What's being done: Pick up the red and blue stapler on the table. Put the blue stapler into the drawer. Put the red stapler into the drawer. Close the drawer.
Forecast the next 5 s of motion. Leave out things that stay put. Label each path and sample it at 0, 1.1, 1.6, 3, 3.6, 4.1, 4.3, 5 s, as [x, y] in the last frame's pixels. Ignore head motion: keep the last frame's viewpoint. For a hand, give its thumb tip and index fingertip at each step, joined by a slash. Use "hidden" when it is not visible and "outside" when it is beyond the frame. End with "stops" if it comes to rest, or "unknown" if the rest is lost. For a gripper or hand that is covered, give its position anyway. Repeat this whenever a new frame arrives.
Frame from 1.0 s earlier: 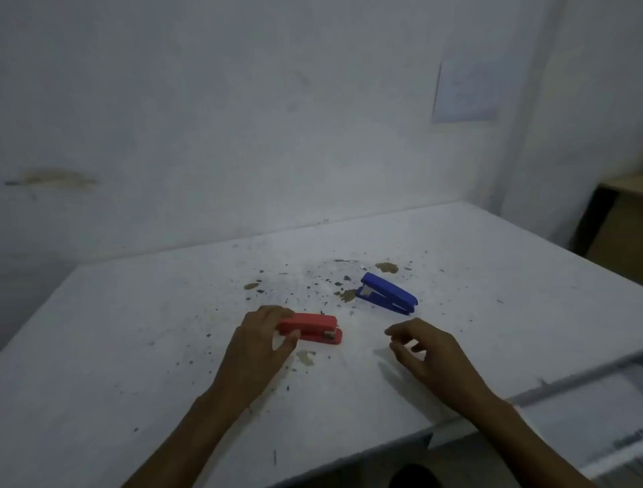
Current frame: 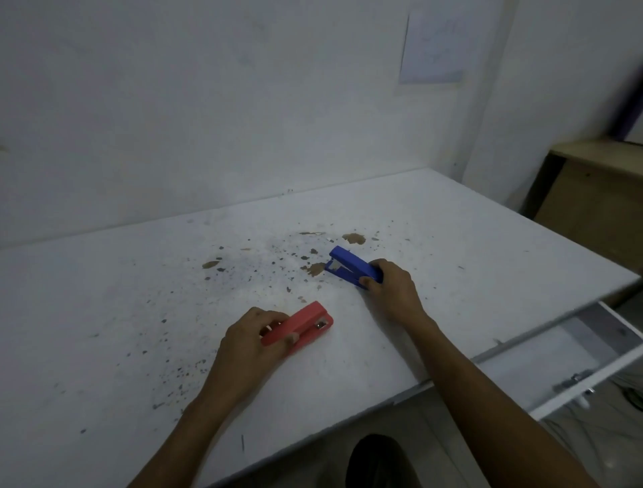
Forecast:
red stapler: [298, 327] [581, 394] [550, 375] [619, 369] [636, 374] stops
blue stapler: [355, 268] [593, 396] [541, 371] hidden [546, 373] stops
white desk drawer: [556, 364] [556, 364] [556, 364] [556, 364] [556, 364] [556, 364] [542, 364] [538, 351]
left hand: [298, 330]/[287, 311] [518, 382]/[490, 348] [492, 368]/[467, 337] [577, 375]/[558, 346] [531, 353]/[515, 328] [522, 350]/[493, 319] [523, 345]/[493, 318] [516, 342]/[490, 315]
right hand: [362, 275]/[366, 267] [591, 399]/[588, 385] [534, 371]/[535, 359] [625, 429]/[617, 428] [615, 423]/[610, 417] [597, 411]/[584, 404] [592, 401]/[577, 400] [574, 373]/[565, 376]

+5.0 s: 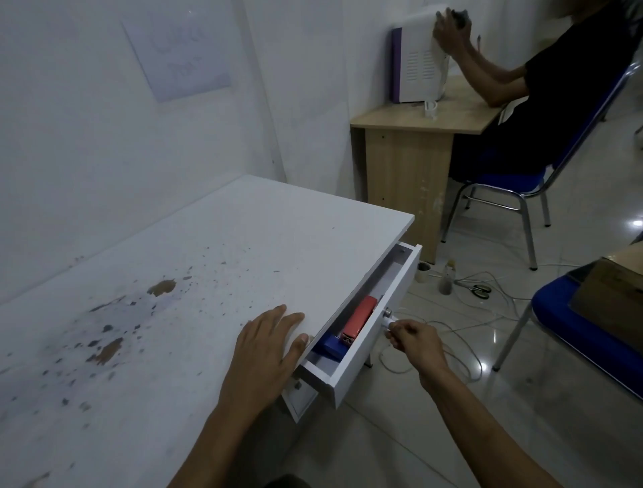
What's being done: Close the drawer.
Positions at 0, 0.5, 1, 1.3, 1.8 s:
white desk drawer: [362, 317] [346, 309] [346, 303] [340, 301] [337, 302]
right hand: [389, 323]/[385, 329] [362, 317]/[354, 309] [355, 314]/[347, 302] [343, 312]/[335, 297] [346, 320]/[338, 309]

